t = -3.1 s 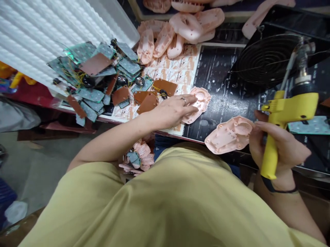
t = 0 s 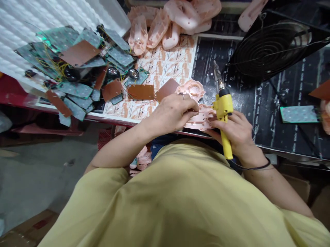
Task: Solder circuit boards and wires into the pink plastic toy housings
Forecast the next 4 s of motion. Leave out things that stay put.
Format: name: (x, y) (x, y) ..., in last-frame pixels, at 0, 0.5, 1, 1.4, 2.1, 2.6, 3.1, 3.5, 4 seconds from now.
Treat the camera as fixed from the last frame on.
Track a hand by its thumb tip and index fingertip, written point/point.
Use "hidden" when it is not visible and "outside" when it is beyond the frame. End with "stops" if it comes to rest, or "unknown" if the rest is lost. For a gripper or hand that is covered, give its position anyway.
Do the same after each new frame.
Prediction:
yellow soldering gun: (223, 108) (237, 106) (244, 115) (224, 107) (219, 87) (214, 76) (219, 97) (231, 109) (237, 111)
pink plastic toy housing: (190, 91) (190, 91) (190, 91) (190, 91) (195, 104) (191, 89) (198, 91) (204, 102) (206, 101)
pink plastic toy housing: (200, 118) (211, 111) (212, 123) (197, 121) (196, 121) (191, 107) (194, 109) (201, 117) (204, 119)
left hand: (194, 112)/(195, 114) (199, 113)/(198, 114) (189, 88)/(180, 90) (192, 96)/(193, 96) (189, 79)/(179, 82) (166, 58)/(156, 61) (189, 90)/(189, 92) (193, 93)/(194, 95) (196, 95)/(195, 96)
right hand: (206, 128)/(209, 124) (217, 129)/(219, 120) (229, 137)/(227, 132) (215, 130)/(212, 124) (209, 117)/(205, 108) (207, 100)/(201, 93) (207, 121)/(205, 116) (215, 131)/(215, 125) (218, 131)/(219, 127)

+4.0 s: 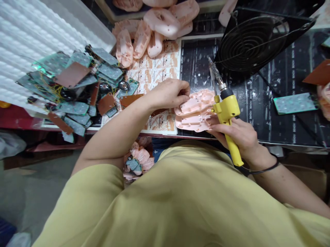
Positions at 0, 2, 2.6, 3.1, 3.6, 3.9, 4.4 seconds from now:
yellow soldering gun: (227, 110) hidden (233, 110) (252, 107) (243, 112) (244, 113) (230, 117)

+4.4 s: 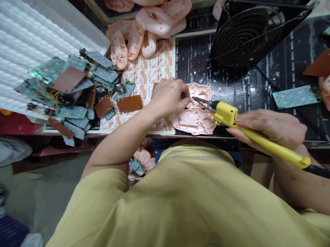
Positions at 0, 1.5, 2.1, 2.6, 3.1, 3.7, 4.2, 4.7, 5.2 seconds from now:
yellow soldering gun: (226, 115) hidden (241, 106) (252, 110) (219, 110) (218, 109) (193, 108) (195, 104) (176, 101)
wired circuit board with speaker: hidden (163, 104) (164, 97) (161, 92) (186, 125) (183, 119) (181, 121) (177, 121) (168, 119)
wired circuit board with speaker: (156, 91) (156, 91) hidden hidden hidden (165, 123) (160, 121) (155, 122) (148, 123)
left hand: (186, 99)/(185, 101) (146, 116)/(146, 117) (154, 104)/(158, 94) (137, 80)/(138, 79) (189, 113)/(189, 113) (175, 104)/(175, 104) (164, 90)/(165, 94) (152, 110)/(152, 104) (157, 106)/(158, 106)

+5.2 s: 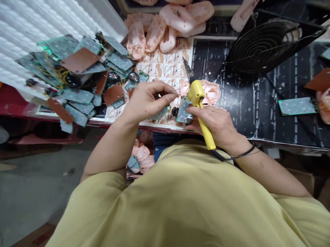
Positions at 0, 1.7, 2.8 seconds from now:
yellow soldering gun: (196, 94) (255, 143) (265, 131)
wired circuit board with speaker: (160, 114) (167, 106) (167, 106)
left hand: (178, 96)/(175, 98) (203, 117)/(199, 118) (205, 118)/(200, 118)
right hand: (188, 125)/(190, 111) (260, 162)/(260, 157) (253, 149)/(283, 131)

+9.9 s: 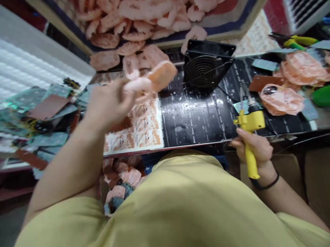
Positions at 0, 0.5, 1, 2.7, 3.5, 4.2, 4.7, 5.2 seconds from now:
yellow soldering gun: (251, 122) (203, 110) (224, 105) (198, 124) (199, 122) (200, 119) (207, 137) (213, 155)
pink plastic toy housing: (139, 89) (156, 118) (155, 105) (157, 107) (150, 103) stops
pink plastic toy housing: (161, 75) (170, 127) (173, 124) (171, 122) (163, 117) stops
pink plastic toy housing: hidden (187, 113) (200, 117) (187, 139) (184, 136) (174, 136) stops
brown-backed wired circuit board: hidden (89, 131) (89, 131) (89, 131) (66, 130) hidden hidden hidden
left hand: (132, 94)/(129, 83) (157, 137)/(157, 119) (156, 118)/(154, 105) (162, 126)/(168, 116) (58, 103)/(77, 107) (162, 133)/(163, 132) (167, 135)/(167, 137) (169, 138)/(167, 139)
right hand: (231, 138)/(231, 132) (192, 131)/(190, 123) (210, 121)/(206, 115) (192, 143)/(188, 138) (196, 142)/(190, 136) (191, 139)/(187, 137) unknown

